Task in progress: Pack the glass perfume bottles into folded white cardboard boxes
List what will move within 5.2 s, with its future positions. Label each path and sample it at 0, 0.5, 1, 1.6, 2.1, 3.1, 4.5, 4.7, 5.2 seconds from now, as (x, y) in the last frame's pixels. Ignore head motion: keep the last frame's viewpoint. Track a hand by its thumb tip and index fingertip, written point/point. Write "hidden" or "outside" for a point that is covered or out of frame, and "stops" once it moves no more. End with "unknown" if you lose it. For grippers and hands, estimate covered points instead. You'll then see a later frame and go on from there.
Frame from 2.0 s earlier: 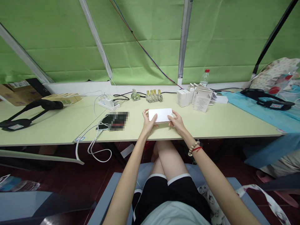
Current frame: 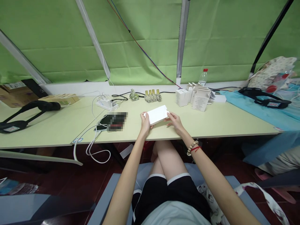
plain white cardboard insert: (157, 115) (158, 117) (161, 119) (162, 120) (158, 114) (154, 111) (163, 113) (167, 111) (171, 111)
white printed perfume box: (201, 99) (201, 99) (200, 99) (197, 99) (179, 104) (160, 118) stops
left hand: (148, 112)/(147, 114) (149, 113)/(148, 114) (152, 114)/(151, 114) (153, 114)/(153, 114) (147, 112)/(152, 114) (141, 112)/(152, 113) (155, 114)/(156, 115) (155, 114)/(154, 112) (156, 116)/(154, 118)
right hand: (167, 114)/(166, 113) (180, 114)/(185, 107) (194, 109)/(209, 102) (195, 108)/(204, 103) (179, 115)/(181, 112) (159, 117)/(166, 106) (157, 118)/(160, 109) (167, 108)/(172, 105) (175, 106)/(172, 106)

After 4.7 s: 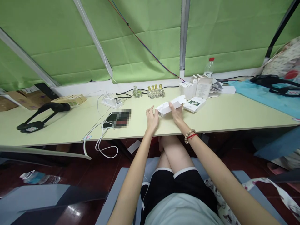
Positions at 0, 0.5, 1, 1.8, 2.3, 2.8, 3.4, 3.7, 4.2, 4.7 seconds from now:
plain white cardboard insert: (171, 106) (174, 106) (173, 106) (172, 105) (172, 103) (180, 102) (176, 101) (174, 103) stops
white printed perfume box: (164, 114) (162, 113) (165, 116) (159, 111) (159, 100) (164, 108) (155, 110) (155, 109) stops
left hand: (158, 110)/(157, 107) (159, 111)/(157, 113) (158, 110)/(156, 108) (156, 109)/(149, 104) (160, 112)/(160, 102) (163, 116)/(168, 107) (158, 115)/(164, 109) (156, 117)/(161, 108) (158, 118)/(163, 109) (161, 116)/(163, 110)
right hand: (169, 103)/(175, 100) (178, 100)/(175, 100) (181, 99)/(173, 102) (181, 98)/(173, 101) (182, 97)/(174, 100) (190, 97)/(180, 99) (172, 100)/(172, 100) (169, 102)/(170, 103) stops

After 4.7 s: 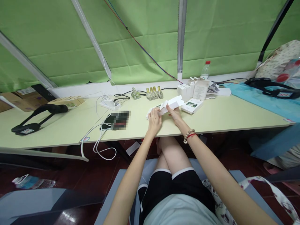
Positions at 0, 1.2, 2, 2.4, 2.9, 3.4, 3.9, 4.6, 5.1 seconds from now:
white printed perfume box: (156, 111) (160, 112) (160, 112) (159, 105) (153, 108) (154, 109) (166, 106) (165, 103) (161, 103)
right hand: (166, 105)/(168, 105) (164, 109)/(164, 101) (162, 109)/(168, 101) (160, 112)/(164, 106) (156, 119)/(159, 113) (157, 120)/(159, 108) (160, 112)/(163, 107) (160, 108)/(163, 107) (163, 110)/(163, 104)

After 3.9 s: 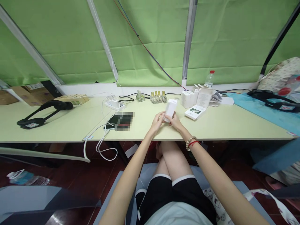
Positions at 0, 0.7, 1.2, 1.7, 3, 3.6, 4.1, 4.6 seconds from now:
white printed perfume box: (171, 110) (169, 107) (165, 107) (165, 110) (166, 109) stops
glass perfume bottle with silver cap: (141, 97) (141, 97) (141, 97) (141, 97) (140, 98) (154, 103) (155, 103) (155, 105)
left hand: (163, 114)/(165, 113) (159, 115)/(161, 115) (149, 112)/(148, 111) (142, 104)/(136, 101) (145, 105)/(144, 104) (155, 111)/(155, 111) (155, 108)/(154, 112) (156, 108)/(154, 104)
right hand: (165, 116)/(167, 111) (164, 112)/(167, 111) (166, 114)/(168, 108) (168, 116)/(169, 110) (168, 116)/(169, 111) (169, 114)/(169, 110) (169, 115)/(169, 110) (169, 111)/(170, 109)

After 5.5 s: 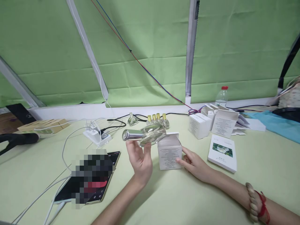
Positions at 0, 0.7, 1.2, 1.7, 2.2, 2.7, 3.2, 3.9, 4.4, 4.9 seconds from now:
white printed perfume box: (170, 154) (172, 157) (173, 157) (177, 154) (181, 153) (182, 153) (179, 154) stops
glass perfume bottle with silver cap: (150, 134) (166, 140) (170, 142) (181, 155) (181, 156) (182, 157) (178, 149) stops
left hand: (149, 143)/(143, 135) (161, 147)/(159, 135) (167, 146)/(168, 137) (179, 159)/(179, 147) (181, 161)/(179, 141) (186, 165)/(178, 141) (174, 153)/(163, 133) (170, 155)/(172, 144) (169, 151)/(164, 141) (161, 147)/(161, 142)
right hand: (177, 159)/(173, 149) (178, 162)/(173, 151) (179, 161)/(174, 148) (191, 157)/(194, 143) (189, 158)/(182, 158) (188, 157)/(181, 154) (188, 154)/(182, 147) (190, 151)/(185, 138) (191, 150)/(186, 140) (190, 152)/(186, 146)

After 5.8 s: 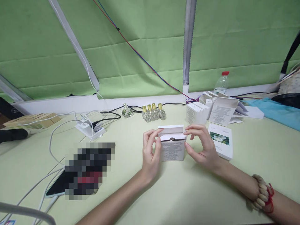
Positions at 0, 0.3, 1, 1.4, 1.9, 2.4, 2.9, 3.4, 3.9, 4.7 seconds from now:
left hand: (159, 139)/(163, 131) (158, 140)/(163, 131) (159, 140)/(161, 132) (159, 140)/(166, 138) (162, 140)/(164, 139) (163, 142)/(167, 138) (165, 143)/(165, 139) (167, 144)/(170, 142) (168, 147)/(173, 141) (166, 146)/(166, 137)
right hand: (187, 142)/(185, 135) (184, 148)/(180, 142) (186, 145)/(183, 138) (187, 143)/(185, 133) (186, 140)/(182, 131) (186, 138)/(181, 133) (185, 141)/(177, 135) (185, 143)/(176, 138) (185, 142)/(176, 137) (184, 142)/(175, 139)

